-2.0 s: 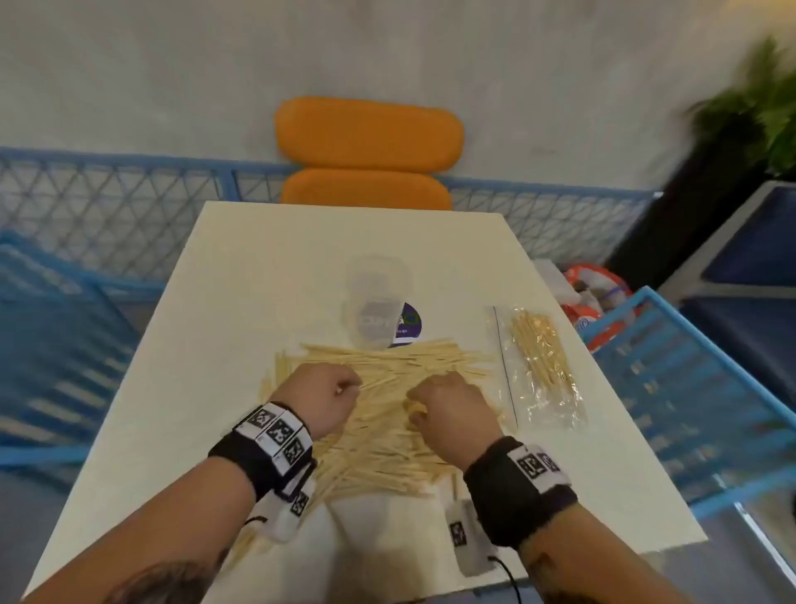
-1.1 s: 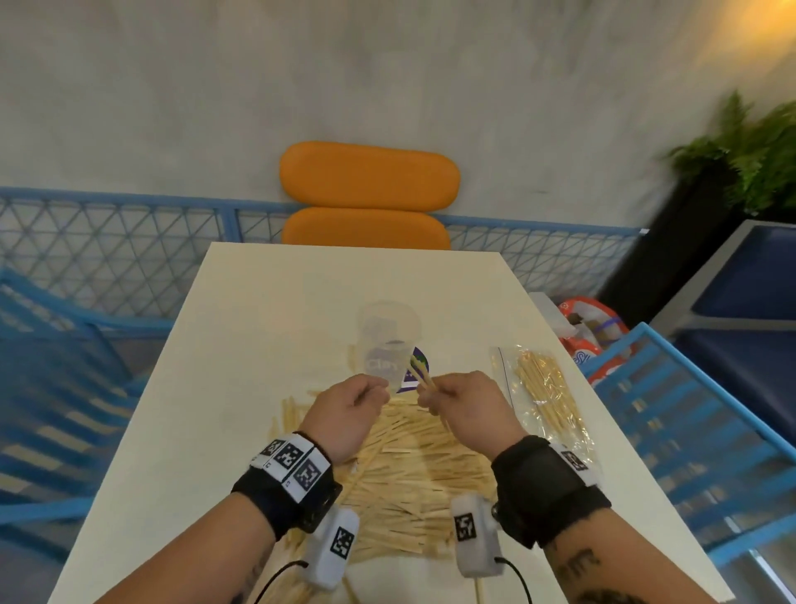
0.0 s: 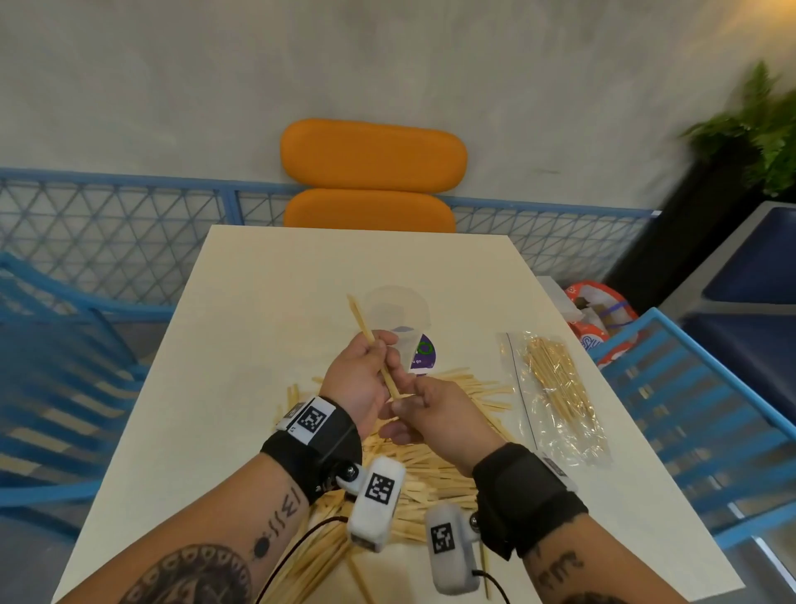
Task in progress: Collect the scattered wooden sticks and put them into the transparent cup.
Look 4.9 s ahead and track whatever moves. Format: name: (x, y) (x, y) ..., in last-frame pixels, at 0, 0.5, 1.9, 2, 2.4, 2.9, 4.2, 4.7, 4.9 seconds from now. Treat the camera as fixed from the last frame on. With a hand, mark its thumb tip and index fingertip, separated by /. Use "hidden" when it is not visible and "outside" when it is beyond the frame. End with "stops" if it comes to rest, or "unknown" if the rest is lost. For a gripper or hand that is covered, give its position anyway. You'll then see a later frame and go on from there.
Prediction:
bunch of wooden sticks: (374, 347) (297, 374) (221, 366) (224, 363) (360, 357) (402, 363) (384, 329) (370, 259) (386, 294)
left hand: (379, 346)/(396, 343) (304, 377)/(322, 377) (235, 369)/(257, 367) (235, 366)/(258, 365) (364, 365)/(386, 366) (398, 377)/(408, 391) (385, 330)/(400, 328) (346, 240)/(361, 218) (373, 282)/(392, 268)
right hand: (396, 402)/(388, 393) (361, 530)/(344, 496) (355, 436)/(351, 436) (369, 410)/(363, 405) (390, 346)/(388, 339) (412, 335)/(417, 333) (395, 377)/(388, 396) (427, 328)/(423, 312) (413, 346)/(420, 313)

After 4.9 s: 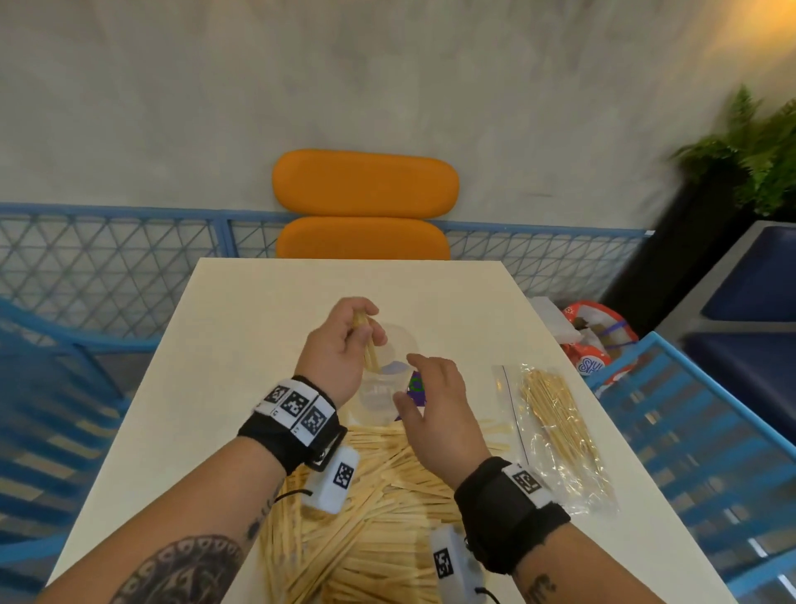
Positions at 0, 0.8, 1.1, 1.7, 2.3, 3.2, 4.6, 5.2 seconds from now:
bunch of wooden sticks: (367, 344) (372, 380) (374, 394) stops
bunch of wooden sticks: hidden hidden hidden hidden (350, 439) (270, 439) (320, 412) (351, 397)
left hand: (358, 324)/(376, 311) (377, 359)/(387, 373) (320, 373)/(334, 369) (247, 463)/(263, 463) (339, 419)/(363, 425) (273, 422)/(295, 428) (314, 393)/(335, 397) (351, 408)/(363, 422)
right hand: (401, 391)/(408, 354) (397, 396)/(399, 350) (391, 454)/(385, 438) (349, 534)/(342, 537) (348, 444)/(348, 460) (410, 499)/(404, 502) (363, 463)/(348, 477) (361, 483)/(353, 469)

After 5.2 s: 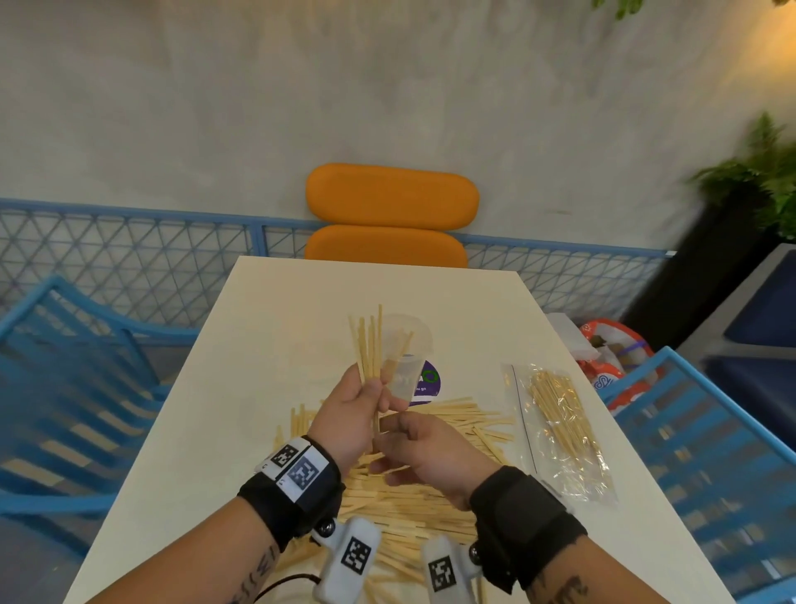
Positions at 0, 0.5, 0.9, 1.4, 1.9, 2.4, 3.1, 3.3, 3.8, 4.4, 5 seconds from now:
bunch of wooden sticks: (372, 367) (402, 401) (393, 395) (355, 333) (398, 311) (412, 337) (395, 359) (395, 359) hidden hidden hidden
bunch of wooden sticks: hidden hidden hidden hidden hidden hidden hidden hidden hidden (402, 378) (378, 397)
left hand: (372, 378)/(381, 391) (404, 422)/(402, 437) (396, 415)/(413, 414) (353, 320)/(374, 324) (395, 305)/(414, 305) (409, 336)/(405, 350) (341, 340)/(352, 334) (313, 398)/(324, 399) (321, 423)/(334, 425) (359, 378)/(361, 385) (382, 400)/(399, 410)
right hand: (378, 442)/(370, 431) (393, 373)/(390, 349) (382, 392)/(380, 360) (426, 351)/(422, 327) (414, 367)/(426, 320) (414, 365)/(431, 312) (427, 400)/(425, 373) (396, 471)/(397, 449) (407, 470)/(399, 475) (421, 400)/(428, 425) (383, 434)/(383, 441)

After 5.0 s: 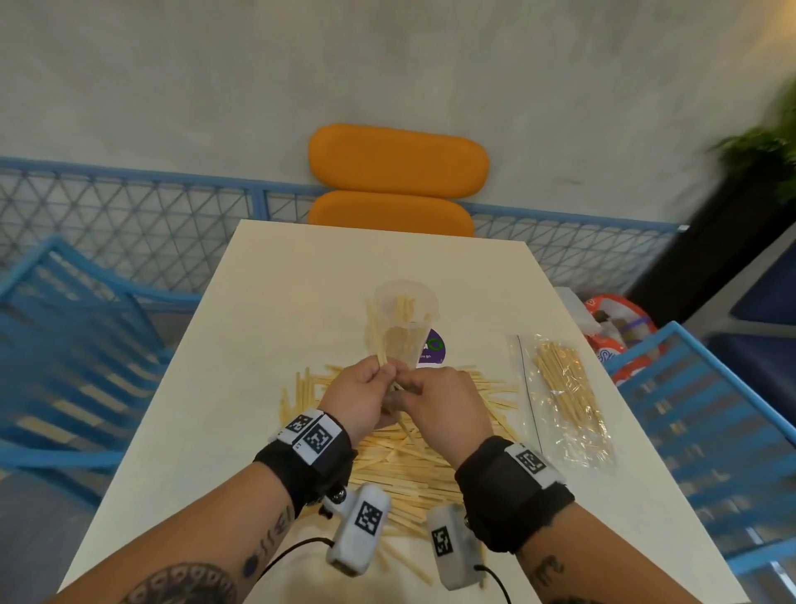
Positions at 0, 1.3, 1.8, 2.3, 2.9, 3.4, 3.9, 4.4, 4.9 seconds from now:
bunch of wooden sticks: (384, 361) (376, 375) (342, 349) (363, 335) (386, 321) (392, 254) (417, 291) hidden hidden
left hand: (388, 364)/(405, 374) (386, 377)/(403, 364) (342, 329)/(349, 307) (371, 330)/(380, 335) (382, 308)/(391, 269) (379, 245)/(396, 209) (411, 287)/(435, 279) (411, 315)/(421, 321) (348, 318)/(360, 308)
right hand: (389, 396)/(390, 403) (379, 351)/(368, 325) (364, 394)/(363, 413) (370, 368)/(372, 393) (395, 354)/(387, 371) (454, 321)/(448, 297) (425, 342)/(425, 301) (423, 348)/(426, 302) (446, 365)/(437, 344)

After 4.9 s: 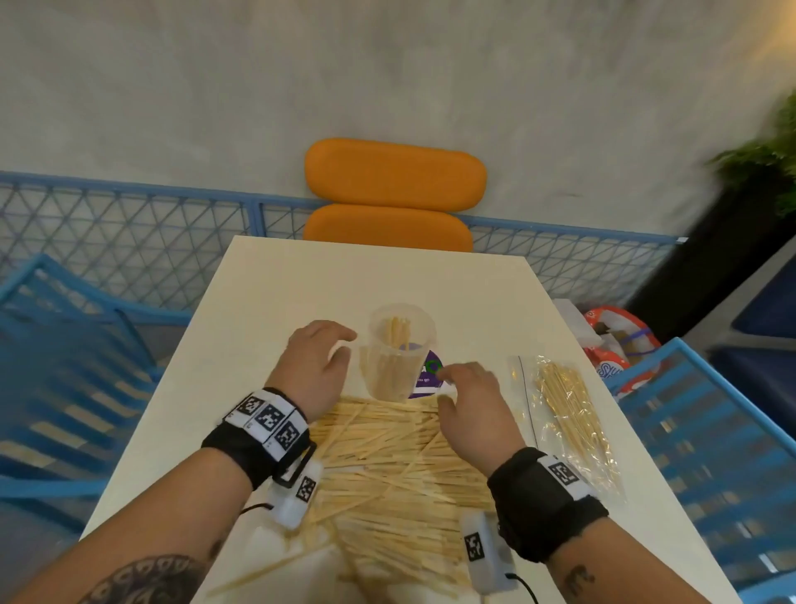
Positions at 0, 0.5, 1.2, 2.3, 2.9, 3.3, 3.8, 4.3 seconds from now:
bunch of wooden sticks: hidden hidden hidden hidden (320, 396) (325, 395) (217, 413) (230, 431)
left hand: (342, 346)/(355, 335) (257, 438)/(284, 436) (233, 445)/(256, 438) (239, 440)/(235, 429) (267, 393)/(287, 398) (325, 378)/(350, 383) (220, 399)/(238, 395) (234, 411)/(252, 412)
right hand: (445, 395)/(436, 372) (289, 575)/(308, 524) (324, 457)/(336, 467) (294, 446)/(300, 444) (320, 406)/(326, 411) (328, 391)/(329, 402) (274, 434)/(303, 443) (299, 431)/(301, 435)

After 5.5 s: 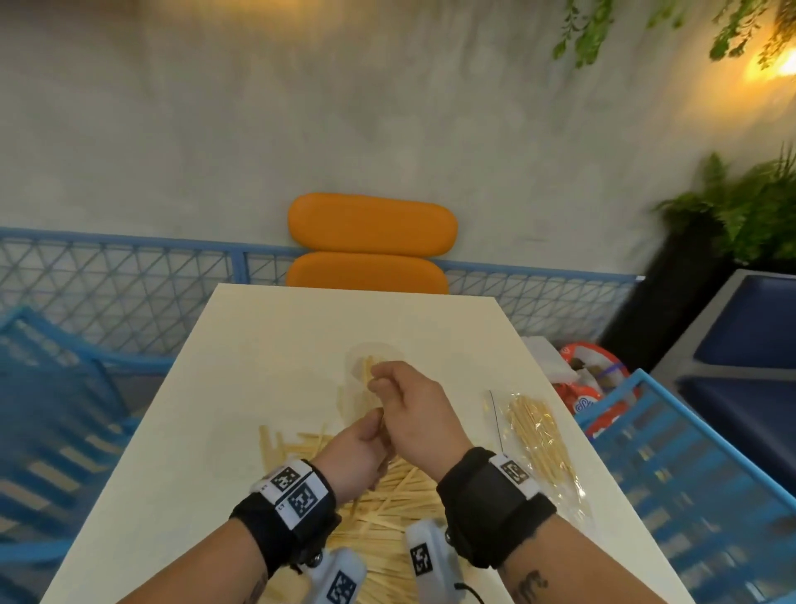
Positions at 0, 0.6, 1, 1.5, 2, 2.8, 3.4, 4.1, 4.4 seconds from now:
bunch of wooden sticks: (377, 417) (350, 381) (359, 380) (366, 373) (359, 330) (377, 370) hidden hidden hidden
left hand: (390, 432)/(401, 431) (345, 351)/(354, 358) (363, 364)/(374, 374) (364, 357)/(374, 334) (349, 307)/(360, 285) (372, 343)/(384, 348) (374, 368)/(379, 378) (293, 463)/(308, 464) (284, 462)/(301, 462)
right hand: (383, 378)/(370, 369) (356, 434)/(352, 437) (365, 420)/(363, 434) (376, 399)/(368, 422) (405, 365)/(396, 358) (397, 392)/(400, 367) (414, 408)/(407, 381) (372, 519)/(371, 519) (376, 474)/(376, 481)

